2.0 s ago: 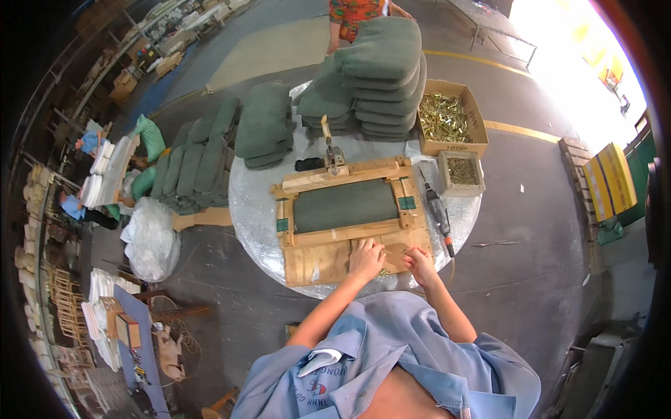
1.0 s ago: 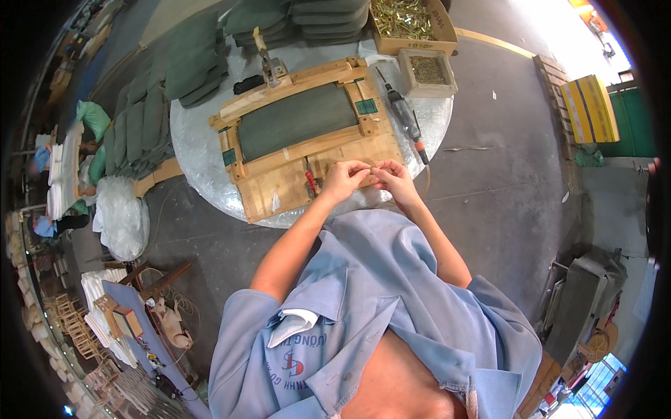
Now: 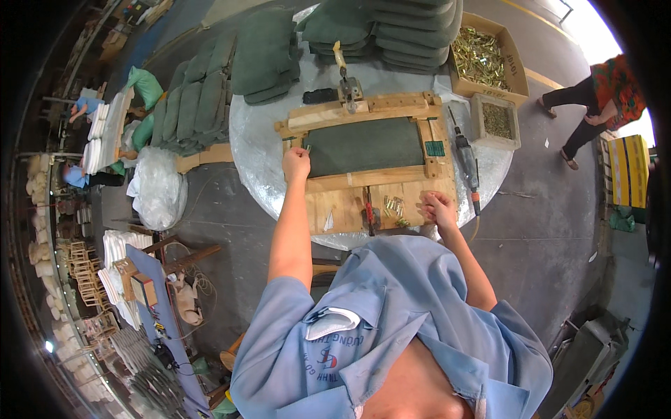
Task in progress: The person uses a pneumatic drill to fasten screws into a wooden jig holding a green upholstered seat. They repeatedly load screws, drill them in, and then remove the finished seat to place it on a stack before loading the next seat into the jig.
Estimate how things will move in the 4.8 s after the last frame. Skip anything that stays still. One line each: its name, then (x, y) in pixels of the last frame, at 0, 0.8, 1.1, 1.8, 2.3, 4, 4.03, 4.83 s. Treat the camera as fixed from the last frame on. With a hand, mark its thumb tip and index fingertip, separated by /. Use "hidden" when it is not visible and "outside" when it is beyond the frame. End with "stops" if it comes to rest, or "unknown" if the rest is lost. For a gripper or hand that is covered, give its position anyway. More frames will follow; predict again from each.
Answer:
pneumatic screwdriver: (467, 160) (467, 160) (467, 160) (467, 160) (467, 160) (468, 172) (470, 169) (432, 218)
small brass bracket: (308, 149) (301, 148) (301, 147) (303, 142) (303, 142) (298, 139) (300, 138) hidden
left hand: (303, 153)/(304, 153) (303, 151)/(300, 152) (303, 146)/(297, 149) (306, 145)/(301, 150) (305, 143)/(301, 150) (296, 145)/(291, 148) (299, 142)/(294, 146) (427, 197)/(427, 202)
right hand: (428, 195)/(426, 195) (426, 194)/(423, 196) (427, 194)/(424, 195) (424, 150)/(425, 149) (424, 141)/(424, 133) (454, 173)/(471, 161) (456, 174)/(472, 163) (432, 236)/(453, 207)

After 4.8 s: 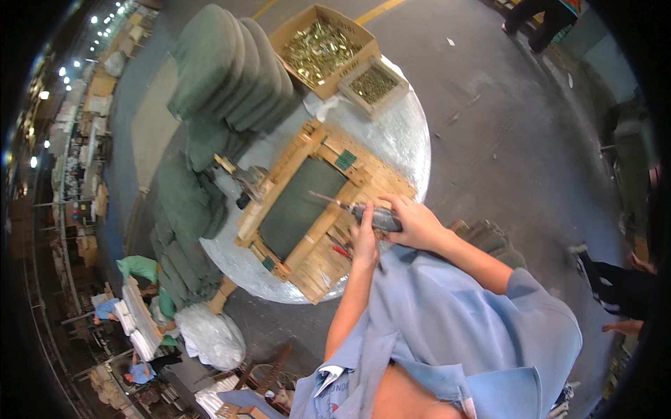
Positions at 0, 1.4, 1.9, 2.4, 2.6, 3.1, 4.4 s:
pneumatic screwdriver: (382, 219) (411, 83) (423, 94) (401, 142) (397, 157) (376, 186) (361, 205)
left hand: (366, 206)/(373, 207) (316, 243)/(331, 234) (319, 196)/(333, 192) (311, 151)/(327, 165) (295, 199)/(309, 215) (314, 277)/(321, 260) (329, 259)/(337, 256)
right hand: (392, 233)/(386, 197) (391, 78)/(406, 71) (408, 86)/(422, 77) (395, 143)/(399, 117) (395, 153)/(396, 128) (383, 172)/(377, 155) (369, 187)/(361, 173)

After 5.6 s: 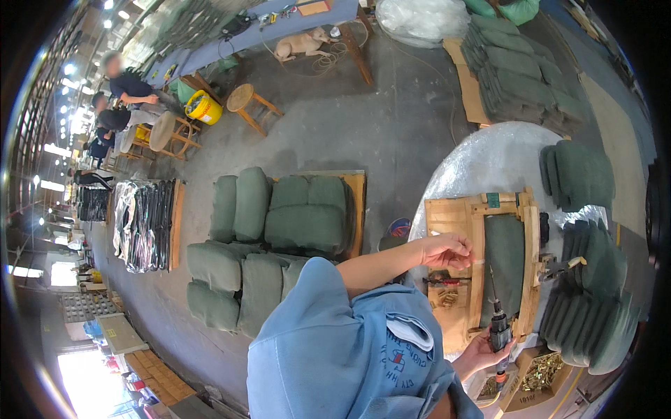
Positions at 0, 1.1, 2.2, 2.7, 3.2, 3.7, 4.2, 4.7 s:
pneumatic screwdriver: (500, 330) (513, 378) (514, 385) (497, 391) (501, 380) (501, 387) (497, 382) (510, 386)
left hand: (470, 248)/(469, 251) (489, 322)/(499, 322) (505, 283)/(509, 299) (508, 283)/(508, 307) (489, 294)/(488, 303) (478, 304)/(474, 307) (479, 317)/(476, 318) (497, 285)/(493, 286)
right hand: (511, 344)/(514, 336) (517, 366)/(526, 373) (519, 367)/(532, 377) (501, 383)/(515, 392) (507, 378)/(519, 382) (507, 383)/(517, 386) (506, 382)/(509, 378) (516, 375)/(521, 380)

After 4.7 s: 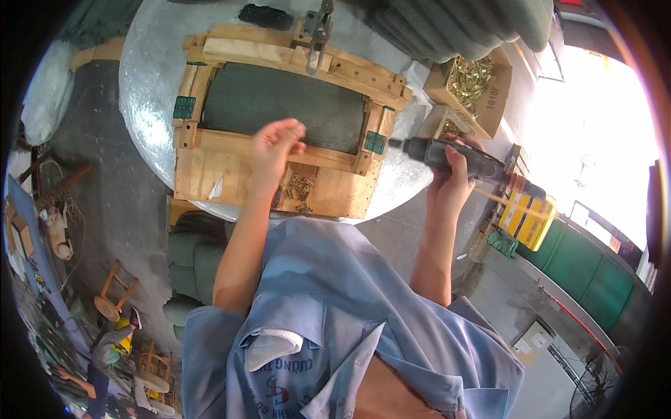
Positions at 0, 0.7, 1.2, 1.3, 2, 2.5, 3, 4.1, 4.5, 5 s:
pneumatic screwdriver: (461, 160) (445, 134) (443, 127) (444, 119) (407, 160) (316, 206) (313, 192) (276, 154) (219, 159) (304, 206)
left hand: (300, 127)/(300, 129) (282, 108)/(282, 115) (284, 108)/(284, 116) (284, 108)/(284, 115) (232, 157)/(259, 146) (205, 201)/(228, 189) (220, 211)/(229, 205) (179, 183)/(186, 180) (147, 183)/(156, 177) (190, 166)/(197, 165)
right hand: (450, 148)/(464, 135) (423, 118)/(447, 111) (422, 113)/(445, 104) (417, 108)/(439, 97) (400, 156)/(422, 128) (299, 208)/(312, 168) (294, 197)/(308, 151) (266, 150)/(286, 111) (207, 159)/(229, 110) (294, 202)/(333, 165)

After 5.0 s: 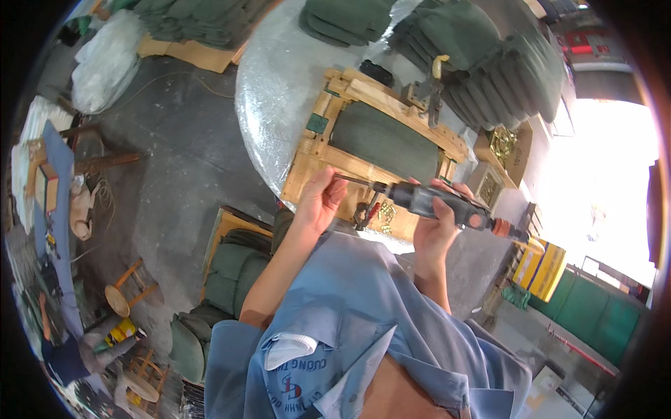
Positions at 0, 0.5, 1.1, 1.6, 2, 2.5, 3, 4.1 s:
pneumatic screwdriver: (440, 205) (445, 177) (453, 166) (466, 126) (437, 109) (412, 98) (407, 97) (399, 83)
left hand: (325, 170)/(332, 172) (338, 165)/(346, 161) (364, 173)/(370, 175) (339, 121)/(337, 122) (348, 123)/(345, 116) (347, 123)/(344, 116) (346, 125)/(342, 119) (351, 123)/(348, 121)
right hand: (438, 201)/(459, 184) (451, 171)/(461, 154) (457, 160)/(466, 145) (449, 120)/(463, 107) (423, 104)/(438, 88) (390, 95)/(407, 80) (386, 96)/(401, 78) (380, 81)/(388, 69)

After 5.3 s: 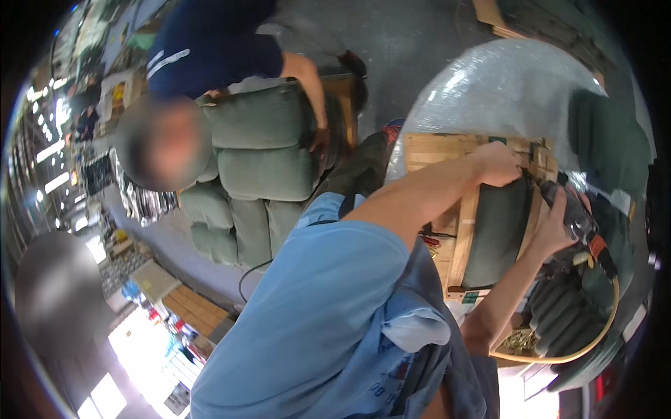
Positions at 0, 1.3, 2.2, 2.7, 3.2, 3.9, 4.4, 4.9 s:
pneumatic screwdriver: (569, 212) (572, 206) (504, 273) (460, 280) (411, 306) (411, 340) (419, 336) (441, 325)
left hand: (507, 178)/(507, 174) (510, 174)/(509, 168) (407, 113)/(408, 114) (324, 158)/(364, 161) (346, 170)/(390, 183) (398, 204)/(407, 222) (397, 202)/(414, 218) (410, 221)/(421, 218)
right hand: (562, 189)/(579, 191) (565, 184)/(578, 186) (500, 248)/(522, 260) (452, 268)/(484, 266) (398, 299)/(433, 294) (405, 329)/(429, 334) (415, 329)/(441, 332) (440, 324)/(465, 325)

